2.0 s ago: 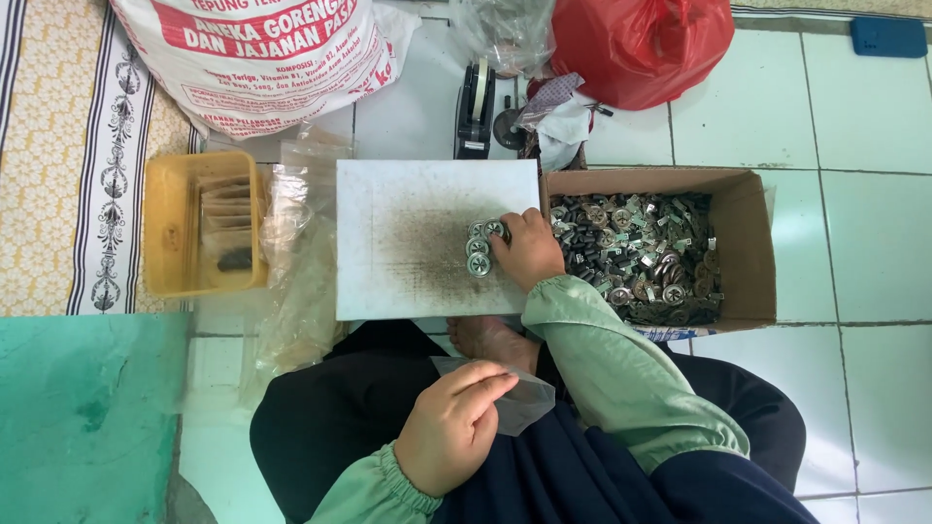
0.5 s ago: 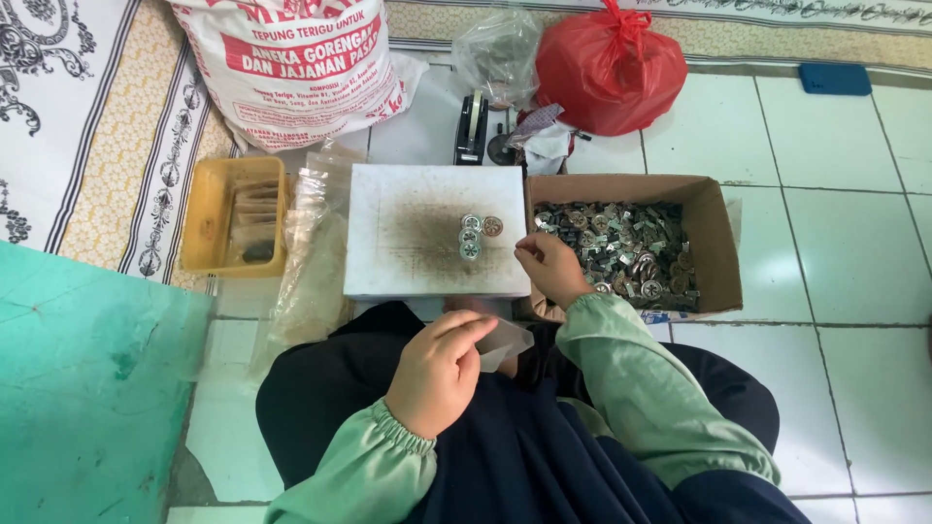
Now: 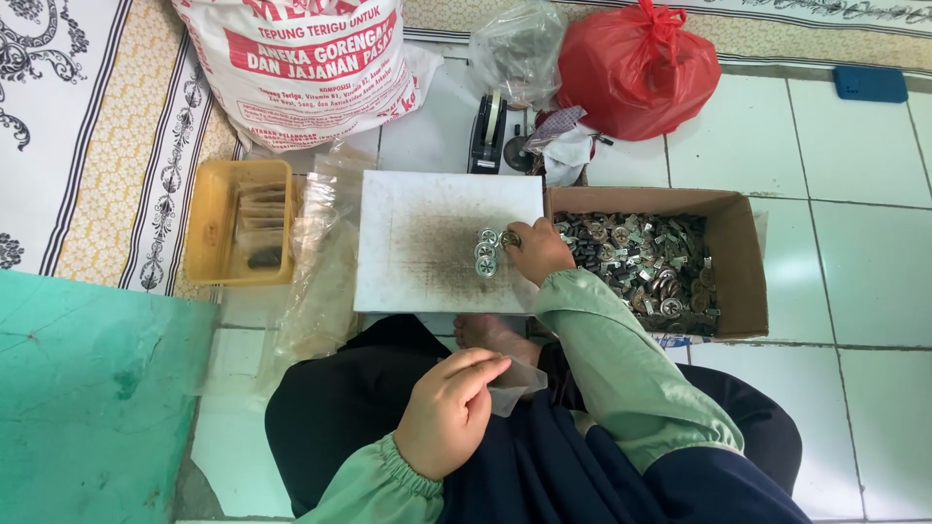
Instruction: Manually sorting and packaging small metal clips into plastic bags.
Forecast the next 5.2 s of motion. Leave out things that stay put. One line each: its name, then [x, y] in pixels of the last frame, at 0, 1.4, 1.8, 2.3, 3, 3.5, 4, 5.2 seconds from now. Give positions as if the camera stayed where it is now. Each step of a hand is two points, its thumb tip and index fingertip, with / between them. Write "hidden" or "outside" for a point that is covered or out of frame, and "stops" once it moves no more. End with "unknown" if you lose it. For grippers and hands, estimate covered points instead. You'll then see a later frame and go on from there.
small clear plastic bag: [513, 381] [535, 399] [512, 395] [496, 373] [532, 399] [508, 378] [498, 365] [531, 386]
round silver metal clip: [486, 266] [486, 266] [490, 266] [512, 303] hidden hidden hidden hidden
left hand: [480, 388]/[506, 363] [499, 404]/[525, 381] [477, 400]/[504, 375] [469, 377]/[491, 351] [497, 401]/[520, 375] [479, 383]/[498, 357] [475, 373]/[491, 347] [492, 390]/[518, 366]
right hand: [511, 249]/[512, 227] [519, 288]/[516, 278] [493, 276]/[496, 252] [529, 309]/[531, 296] [531, 287]/[528, 280] [495, 264]/[499, 245] [499, 263]/[504, 250] [525, 286]/[522, 277]

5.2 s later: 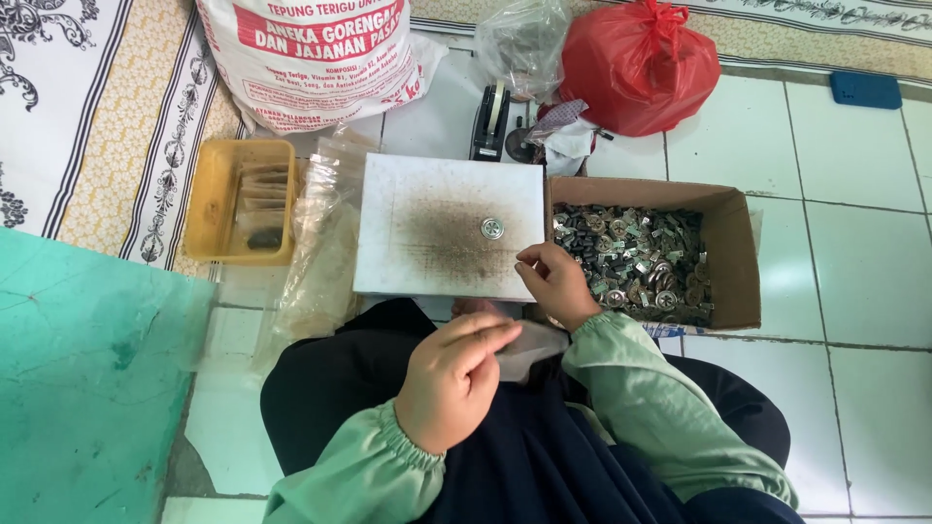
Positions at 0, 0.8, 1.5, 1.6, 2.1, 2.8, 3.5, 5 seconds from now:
small clear plastic bag: [527, 348] [501, 332] [502, 342] [500, 348] [499, 345] [504, 352] [513, 314] [546, 307]
left hand: [489, 352]/[515, 327] [472, 340]/[494, 315] [477, 345]/[497, 323] [480, 348]/[498, 326] [472, 349]/[493, 325] [479, 386]/[474, 281] [516, 368]/[521, 328] [504, 347]/[516, 348]
right hand: [522, 269]/[520, 260] [500, 232]/[501, 228] [519, 354]/[509, 332] [521, 366]/[507, 341] [525, 359]/[528, 353] [530, 358]/[556, 360] [545, 297]/[569, 305] [571, 281]/[574, 288]

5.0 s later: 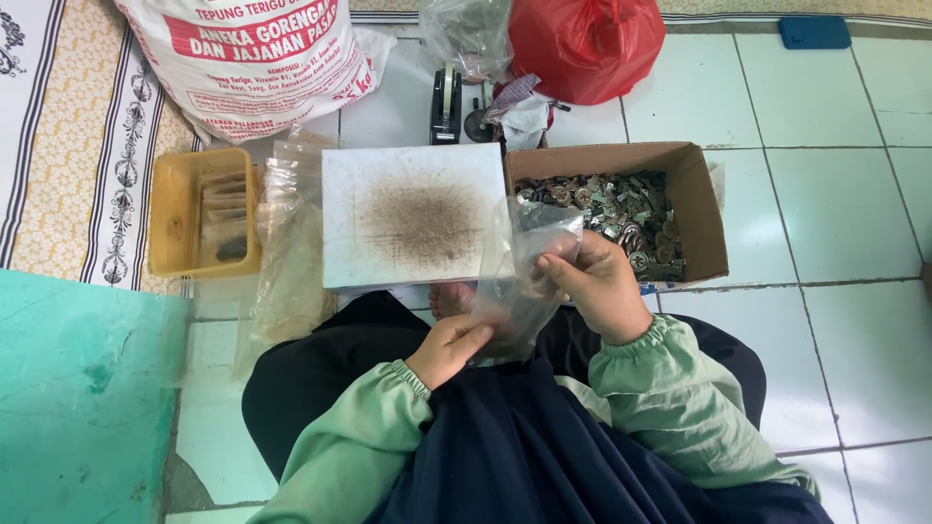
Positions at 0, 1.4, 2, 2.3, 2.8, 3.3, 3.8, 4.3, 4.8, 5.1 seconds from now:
small clear plastic bag: [521, 284] [520, 310] [539, 308] [521, 319] [500, 277] [477, 167] [478, 220] [472, 246] [474, 255] [475, 256]
left hand: [486, 329]/[499, 328] [505, 304]/[508, 307] [505, 322]/[521, 318] [488, 312]/[502, 307] [467, 264]/[471, 264] [452, 140]/[458, 139] [463, 256]/[467, 256] [467, 249]/[474, 239] [474, 254]/[473, 218] [474, 257]/[471, 221]
right hand: [540, 254]/[545, 261] [501, 317]/[517, 297] [552, 332]/[550, 243] [543, 310]/[544, 306] [535, 270]/[532, 260] [513, 152]/[516, 149] [511, 264]/[510, 260] [507, 258]/[499, 242] [481, 250]/[477, 217] [481, 249]/[472, 220]

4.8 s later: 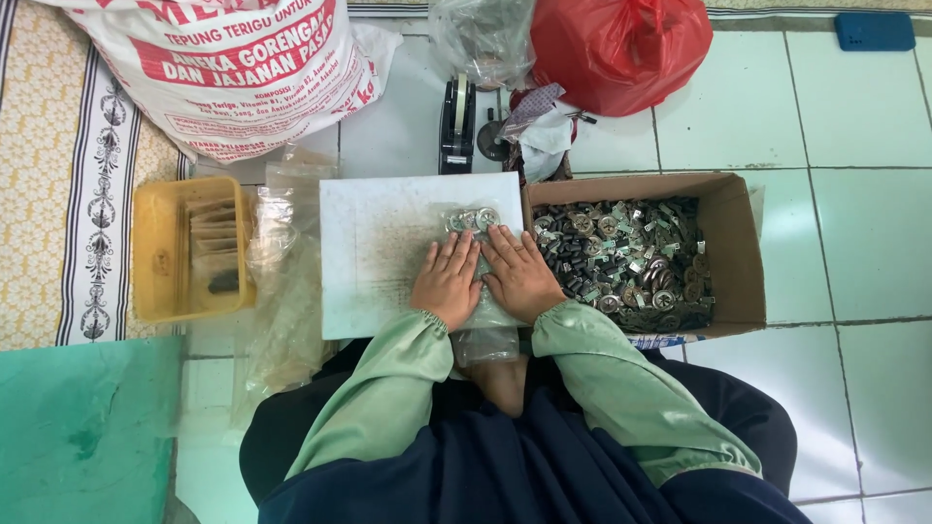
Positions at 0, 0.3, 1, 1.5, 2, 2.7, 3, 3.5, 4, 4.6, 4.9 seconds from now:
left hand: [479, 281]/[478, 241] [479, 284]/[476, 243] [481, 292]/[473, 243] [488, 327]/[474, 247] [480, 330]/[479, 301] [464, 343]/[466, 336] [479, 348]/[465, 340] [469, 351]/[459, 345] [470, 331]/[461, 327] [462, 317]/[448, 317] [482, 330]/[481, 324]
right hand: [487, 277]/[483, 242] [487, 278]/[478, 247] [486, 282]/[481, 244] [490, 322]/[483, 264] [498, 333]/[488, 290] [518, 337]/[502, 322] [518, 339]/[506, 326] [516, 341]/[516, 334] [513, 329]/[524, 329] [505, 320]/[520, 327] [504, 319]/[520, 325]

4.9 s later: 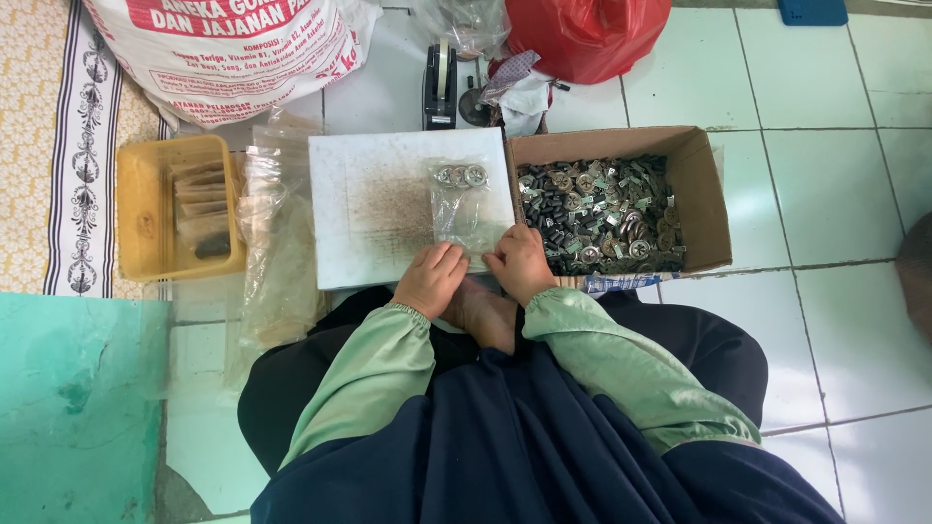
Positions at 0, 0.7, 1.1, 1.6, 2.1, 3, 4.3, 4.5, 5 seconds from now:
left hand: [466, 263]/[465, 258] [456, 278]/[453, 261] [455, 266]/[451, 260] [459, 274]/[455, 273] [454, 262]/[458, 248] [466, 271]/[465, 260] stops
right hand: [486, 259]/[502, 264] [485, 273]/[482, 245] [476, 268]/[475, 254] [492, 269]/[487, 265] [494, 256]/[493, 243] [498, 250]/[495, 249] [481, 252]/[483, 256] stops

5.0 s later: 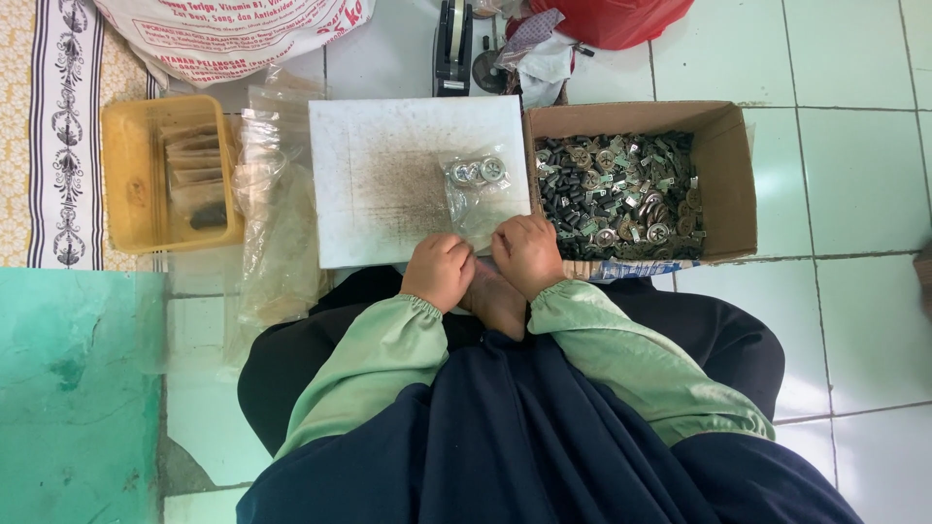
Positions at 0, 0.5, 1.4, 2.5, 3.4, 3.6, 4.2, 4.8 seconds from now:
strip of clear tape: hidden [480, 245] [494, 255] [518, 266] [626, 278] [619, 274] [591, 269] [581, 266]
left hand: [478, 255]/[469, 254] [489, 253]/[476, 238] [487, 252]/[487, 257] [498, 284]/[501, 256] [618, 277]/[615, 277] [599, 273]/[600, 270] [578, 274]/[572, 274] [566, 278]/[558, 264]
right hand: [496, 237]/[499, 235] [498, 247]/[498, 240] [506, 249]/[505, 249] [536, 265]/[534, 268] [639, 288]/[637, 275] [633, 292]/[641, 266] [613, 272]/[608, 270] [602, 265]/[604, 269]

